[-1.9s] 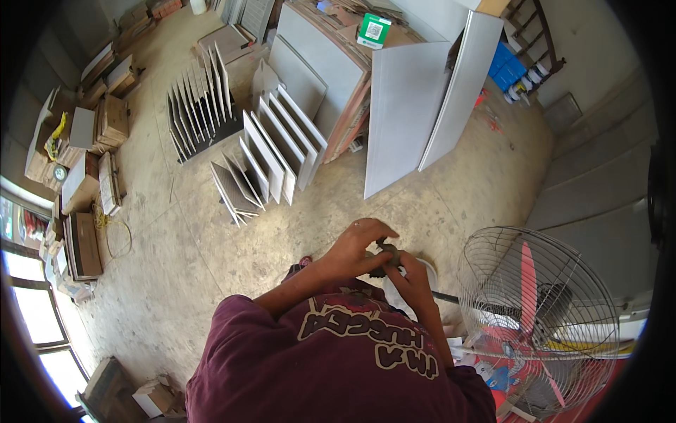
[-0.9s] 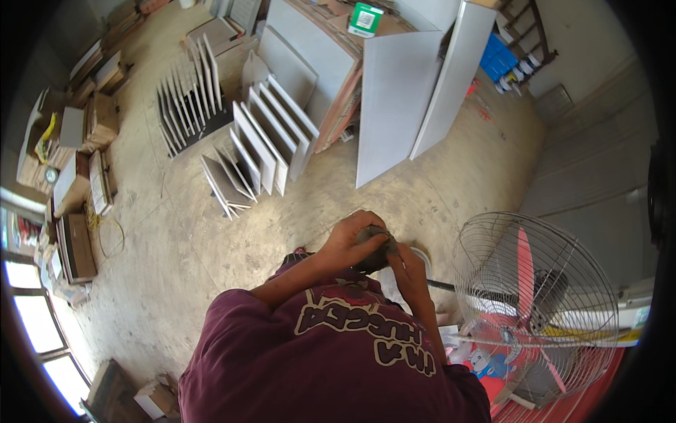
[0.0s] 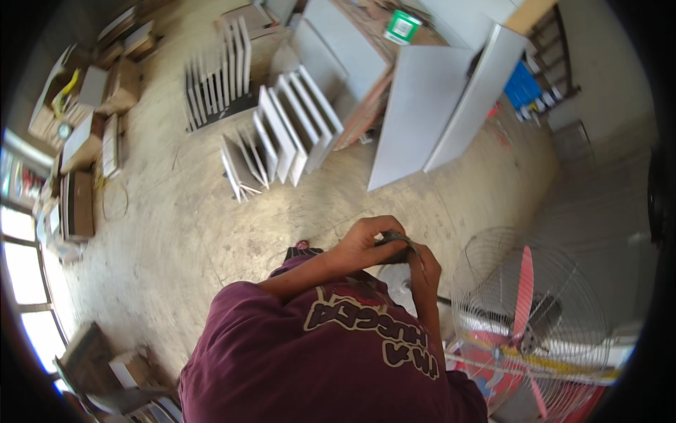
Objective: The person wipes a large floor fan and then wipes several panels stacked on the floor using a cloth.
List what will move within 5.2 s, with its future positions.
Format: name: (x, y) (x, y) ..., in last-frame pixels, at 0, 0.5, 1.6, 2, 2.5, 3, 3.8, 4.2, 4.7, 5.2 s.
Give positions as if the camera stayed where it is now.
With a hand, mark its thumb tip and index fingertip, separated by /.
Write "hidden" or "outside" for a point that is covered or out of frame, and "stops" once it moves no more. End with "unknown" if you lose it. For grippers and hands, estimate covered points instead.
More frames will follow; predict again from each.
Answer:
gray-brown cleaning cloth: (394, 249) (394, 265) (390, 246) (416, 276) (554, 344) (572, 313) (497, 243) (525, 244) (596, 318) (585, 364)
left hand: (401, 244)/(401, 242) (412, 262)/(415, 258) (407, 225)/(403, 220) (407, 235)/(406, 231) (528, 269)/(529, 264) (543, 258)/(542, 253) (471, 206)/(471, 205) (527, 141)/(524, 142) (645, 264)/(647, 249) unknown
right hand: (410, 253)/(407, 244) (402, 272)/(404, 259) (412, 291)/(414, 283) (443, 315)/(439, 313) (559, 397)/(567, 390) (607, 333)/(616, 328) (546, 252)/(548, 250) (571, 297)/(576, 287) (553, 364)/(560, 354) (504, 403)/(507, 395)

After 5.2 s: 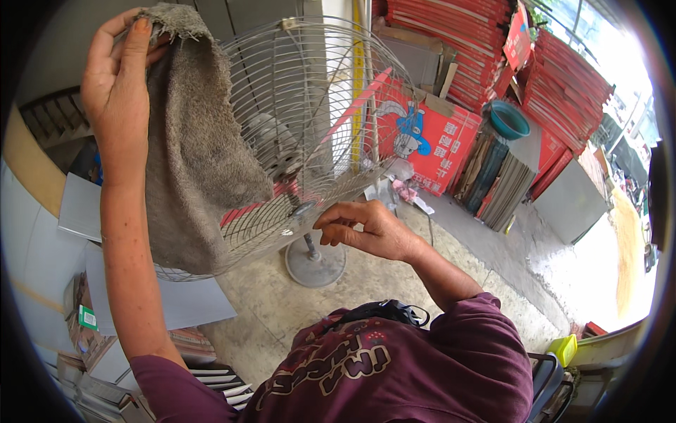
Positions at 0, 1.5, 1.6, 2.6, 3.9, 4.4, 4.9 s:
gray-brown cleaning cloth: (195, 148) (191, 172) (192, 172) (188, 160) (311, 81) (269, 90) (193, 143)
left hand: (143, 23)/(151, 12) (147, 252)/(130, 245) (149, 254)/(132, 247) (146, 287)/(140, 286) (212, 25)/(205, 15) (110, 91)/(108, 84) (90, 238)/(88, 234)
right hand: (333, 234)/(324, 226) (240, 17)/(239, 19) (242, 16)/(240, 18) outside (416, 61)/(416, 65) (406, 36)/(403, 40) outside

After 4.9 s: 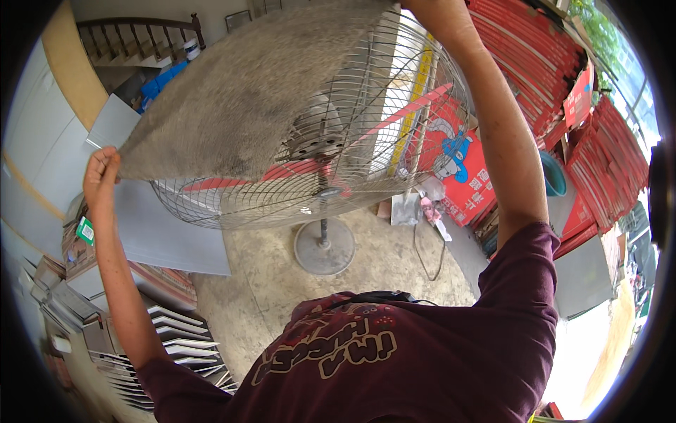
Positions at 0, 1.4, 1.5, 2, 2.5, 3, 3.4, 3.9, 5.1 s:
gray-brown cleaning cloth: (245, 95) (328, 65) (345, 67) (405, 79) (395, 71) (291, 69) (220, 115) (204, 143) (212, 121)
left hand: (115, 156)/(114, 151) (182, 9)/(182, 5) outside outside outside (144, 58)/(145, 52) (122, 165)/(123, 159) (149, 196)/(148, 192) (114, 180)/(114, 175)
right hand: outside (471, 50)/(469, 47) (474, 62)/(472, 61) (467, 112)/(465, 115) (479, 99)/(476, 99) (465, 33)/(461, 30) outside outside outside

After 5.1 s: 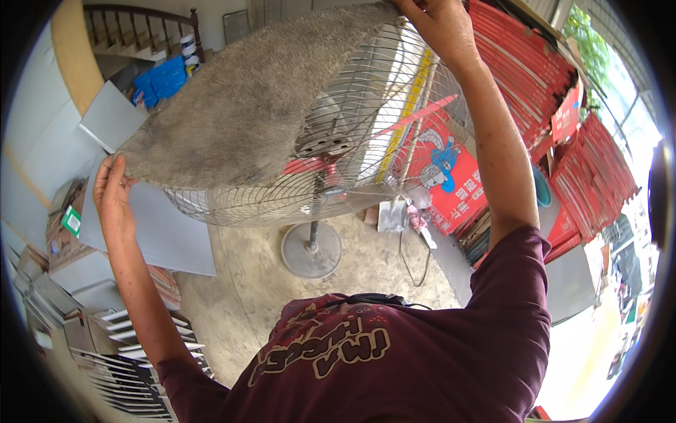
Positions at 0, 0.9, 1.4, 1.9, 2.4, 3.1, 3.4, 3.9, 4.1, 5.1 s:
gray-brown cleaning cloth: (243, 106) (379, 74) (408, 93) (419, 87) (329, 84) (219, 135) (209, 141) (225, 120) (268, 94) (399, 117)
left hand: (119, 159)/(120, 155) outside (402, 18)/(399, 11) (367, 1)/outside (167, 66)/(164, 67) (159, 200)/(160, 204) (165, 211)/(166, 213) (131, 188)/(131, 190) (125, 156)/(127, 156) (308, 48)/(306, 34)
right hand: outside (471, 88)/(470, 88) (468, 126)/(466, 127) (479, 115)/(476, 114) (481, 64)/(477, 59) (304, 2)/(303, 2) (261, 19)/(264, 14) outside outside (476, 106)/(474, 105)

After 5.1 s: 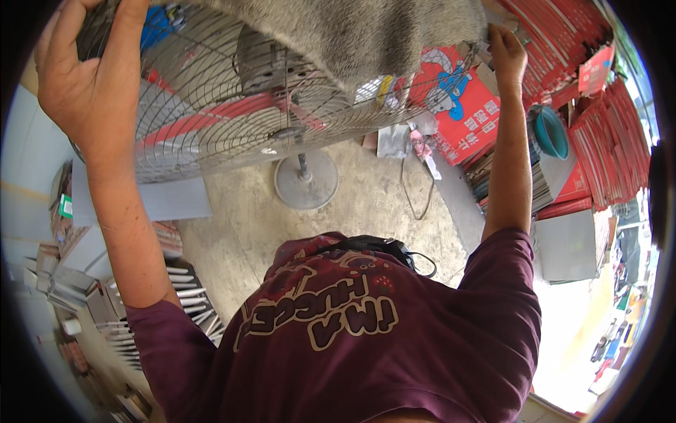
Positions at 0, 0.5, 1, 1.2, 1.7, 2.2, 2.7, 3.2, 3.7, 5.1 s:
gray-brown cleaning cloth: (359, 32) (428, 44) (426, 62) (368, 116) (282, 159) (301, 146) (250, 202) (226, 267) (157, 282) (177, 282)
right hand: (492, 27)/(490, 26) (490, 42)/(487, 42) (489, 72)/(486, 74) (484, 93)/(480, 95) (412, 102)/(407, 100) (443, 84)/(439, 83) (298, 165)/(292, 159) (230, 248)/(225, 248) (176, 215)/(176, 212) (180, 279)/(169, 278)

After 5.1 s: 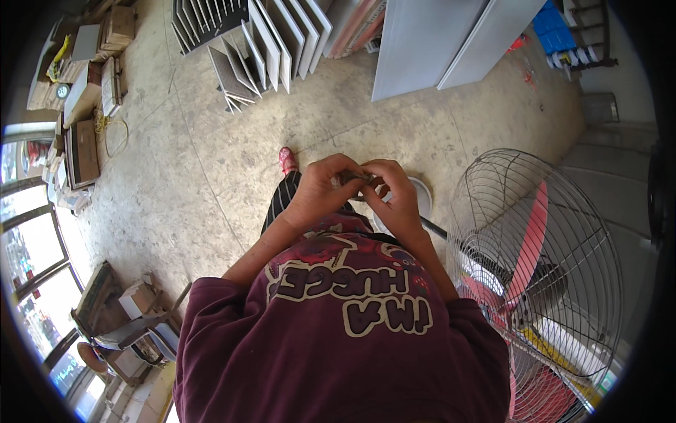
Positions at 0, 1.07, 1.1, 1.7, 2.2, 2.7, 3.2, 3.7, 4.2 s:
gray-brown cleaning cloth: (360, 181) (261, 59) (258, 56) (241, 42) (266, 32) (273, 10) outside outside outside
left hand: (357, 183)/(359, 176) (211, 49)/(206, 43) (206, 48)/(202, 42) (192, 41)/(189, 37) (223, 15)/(218, 11) outside outside outside outside
right hand: (365, 188)/(368, 170) (337, 58)/(341, 55) (336, 53)/(340, 50) (311, 39)/(317, 34) (314, 52)/(316, 47) (342, 20)/(342, 17) outside outside outside

